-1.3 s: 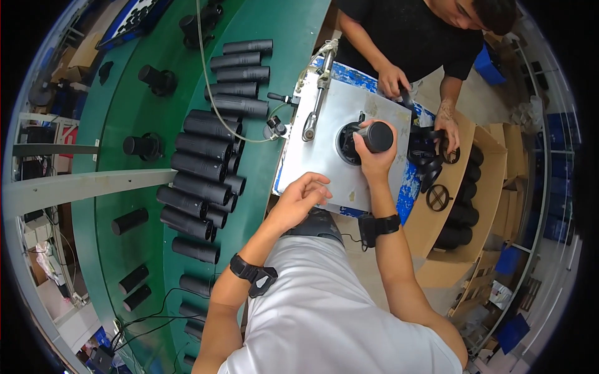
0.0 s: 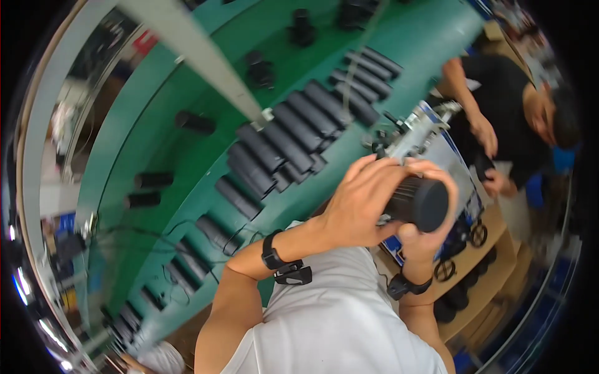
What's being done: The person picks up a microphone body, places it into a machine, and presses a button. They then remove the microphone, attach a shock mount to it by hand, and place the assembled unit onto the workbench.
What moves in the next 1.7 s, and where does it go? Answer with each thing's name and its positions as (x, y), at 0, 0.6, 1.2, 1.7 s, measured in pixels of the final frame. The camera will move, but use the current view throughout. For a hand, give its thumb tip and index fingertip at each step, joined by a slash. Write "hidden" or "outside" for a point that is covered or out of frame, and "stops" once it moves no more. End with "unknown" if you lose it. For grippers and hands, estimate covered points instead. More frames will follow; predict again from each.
black microphone with shock mount: (412, 201) (182, 157) (190, 156) (190, 156)
black cylindrical microphone body: (195, 122) (195, 122) (177, 126) (378, 194)
left hand: (400, 217)/(409, 171) (186, 136)/(166, 140) (167, 120)/(150, 109) (360, 166)/(361, 133)
right hand: (394, 231)/(428, 166) (370, 201)/(375, 175) (379, 205)/(385, 180) (393, 198)/(366, 171)

